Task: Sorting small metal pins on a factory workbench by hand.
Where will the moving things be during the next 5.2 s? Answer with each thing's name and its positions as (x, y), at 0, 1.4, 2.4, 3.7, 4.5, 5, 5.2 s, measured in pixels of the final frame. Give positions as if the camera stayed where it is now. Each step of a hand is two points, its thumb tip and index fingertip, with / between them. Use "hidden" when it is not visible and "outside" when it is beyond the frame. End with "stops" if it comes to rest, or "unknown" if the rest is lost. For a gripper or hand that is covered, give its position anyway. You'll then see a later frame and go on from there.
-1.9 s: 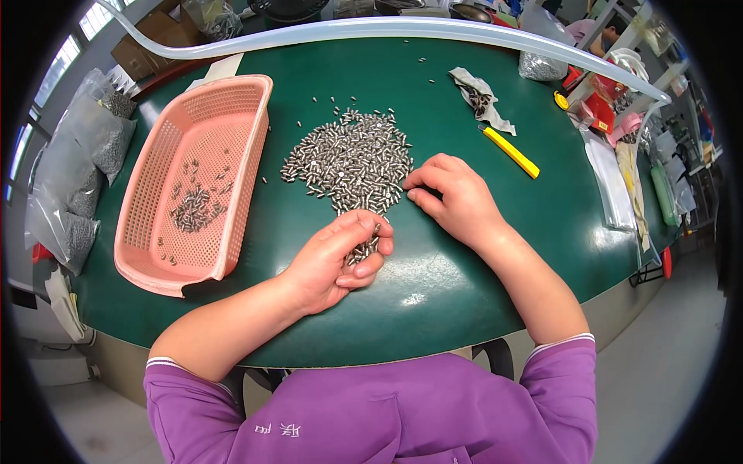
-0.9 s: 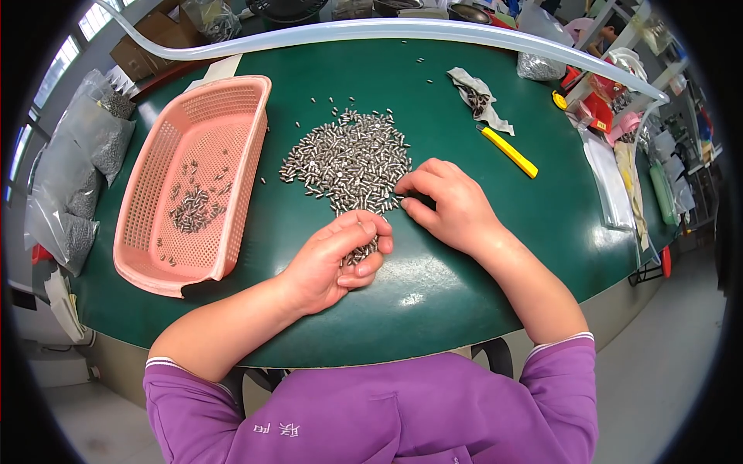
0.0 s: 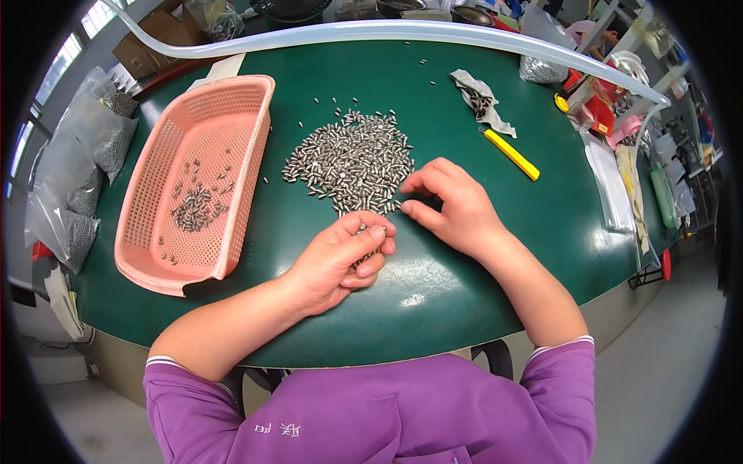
right hand: (409, 205)/(410, 190) (416, 197)/(418, 191) (406, 211)/(397, 200) (399, 223)/(393, 213) (396, 228)/(393, 220) (406, 210)/(397, 197) (406, 211)/(401, 197)

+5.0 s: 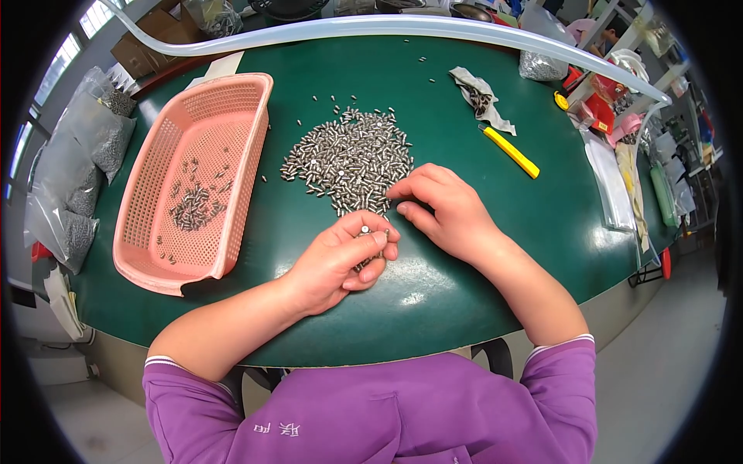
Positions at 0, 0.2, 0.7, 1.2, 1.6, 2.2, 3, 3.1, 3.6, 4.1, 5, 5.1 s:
left hand: (382, 235)/(390, 234) (383, 239)/(390, 235) (382, 242)/(386, 231) (384, 237)/(388, 231) (387, 245)/(388, 235) (364, 216)/(374, 228) (383, 235)/(385, 231) (385, 238)/(387, 231) (373, 225)/(386, 230) (378, 231)/(384, 227) (370, 222)/(385, 229) (373, 222)/(386, 228)
right hand: (406, 207)/(396, 195) (405, 209)/(400, 195) (405, 203)/(405, 196) (397, 231)/(391, 222) (399, 218)/(395, 206) (399, 224)/(398, 216) (403, 206)/(394, 196) (405, 203)/(397, 193) (404, 211)/(405, 203) (399, 220)/(395, 212) (403, 215)/(404, 205) (398, 213)/(401, 208)

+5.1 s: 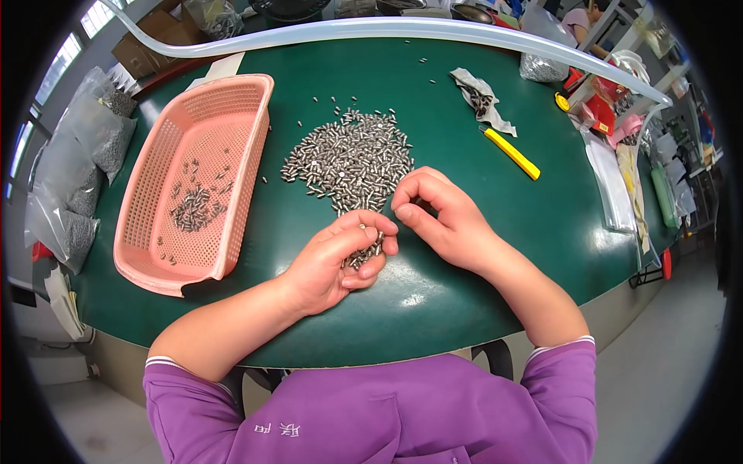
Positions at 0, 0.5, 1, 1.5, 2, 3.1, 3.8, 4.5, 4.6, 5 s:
handful of small metal pins: (363, 253) (363, 252) (361, 251) (363, 253) (363, 236) (362, 253) (363, 249) (361, 232) (361, 232) (364, 250)
small metal pin: hidden hidden hidden hidden hidden hidden (397, 209) (389, 228) (387, 232) hidden
right hand: (399, 214)/(402, 210) (397, 216)/(388, 205) (402, 214)/(396, 202) (400, 213)/(398, 203) (395, 228)/(387, 222) (402, 205)/(399, 199) (409, 200)/(399, 184) (395, 227)/(392, 221) (393, 231)/(389, 224) (401, 218)/(394, 207)

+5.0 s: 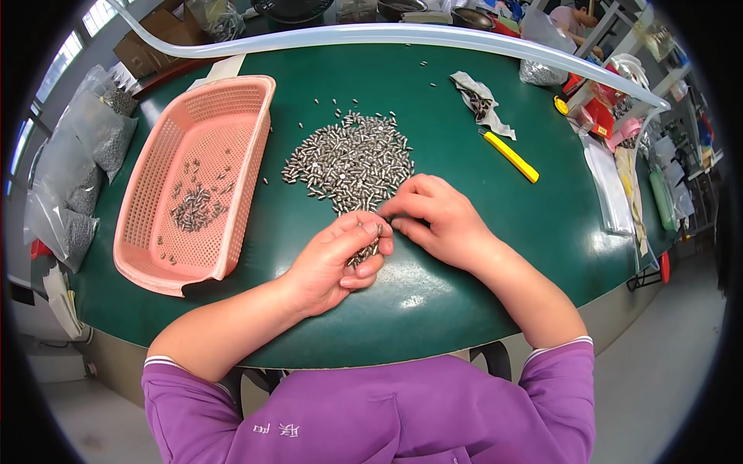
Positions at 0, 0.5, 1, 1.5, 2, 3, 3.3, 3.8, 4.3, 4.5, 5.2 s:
handful of small metal pins: (363, 252) (361, 251) (364, 252) (360, 235) (363, 252) (362, 242) (365, 253) stops
left hand: (373, 221)/(382, 231) (366, 221)/(383, 231) (371, 222)/(383, 230) (379, 233)/(382, 227) (371, 224)/(381, 232) (381, 234)/(386, 233) (377, 229)/(387, 233) (376, 230)/(386, 229) (378, 230)/(384, 231) (373, 223)/(384, 233) (371, 222)/(384, 232)
right hand: (400, 220)/(393, 210) (407, 222)/(402, 212) (407, 219)/(403, 208) (393, 234)/(390, 227) (406, 211)/(394, 197) (399, 222)/(388, 208) (403, 213)/(394, 200) (401, 222)/(398, 213) (405, 215)/(391, 196) (412, 204)/(399, 186) (403, 218)/(407, 209)

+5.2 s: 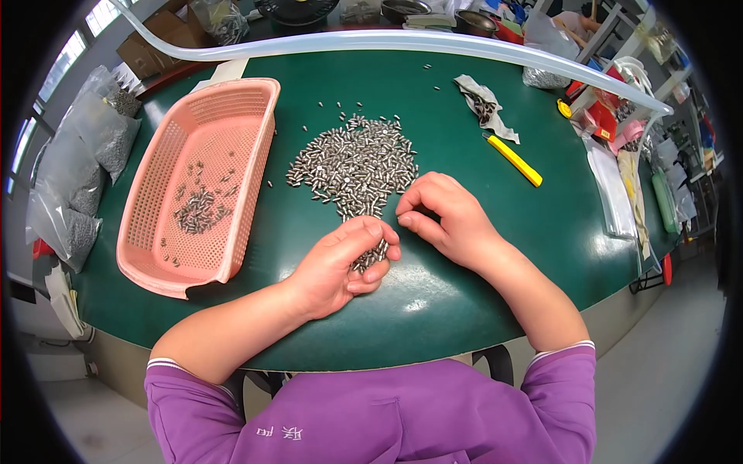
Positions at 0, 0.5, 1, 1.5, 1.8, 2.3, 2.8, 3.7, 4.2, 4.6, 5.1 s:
handful of small metal pins: (369, 256) (367, 249) (365, 257) (370, 258) (365, 245) (368, 255) (362, 256) (358, 253) (366, 255) (367, 254) (363, 240)
small metal pin: hidden hidden hidden (406, 203) (397, 228) hidden hidden hidden hidden hidden hidden
right hand: (406, 222)/(411, 212) (406, 224)/(401, 216) (415, 205)/(409, 190) (416, 205)/(417, 195) (403, 227)/(398, 221) (407, 218)/(403, 210) (394, 242)/(393, 230) (399, 235)/(401, 226) (399, 231)/(398, 220) (397, 241)/(394, 230) (398, 236)/(396, 233)

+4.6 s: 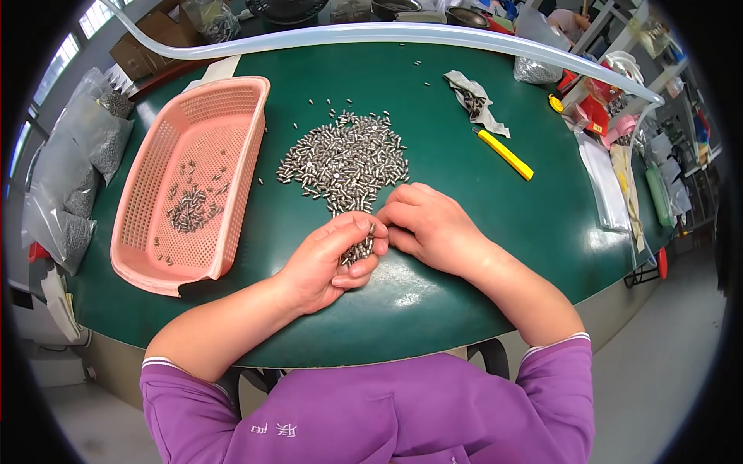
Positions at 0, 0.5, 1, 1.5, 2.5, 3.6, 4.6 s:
right hand: (388, 236)/(385, 225) (388, 230)/(386, 228) (388, 233)/(380, 221) (389, 230)/(385, 218) (390, 227)/(390, 220) (399, 220)/(396, 211) (394, 216)/(378, 201)

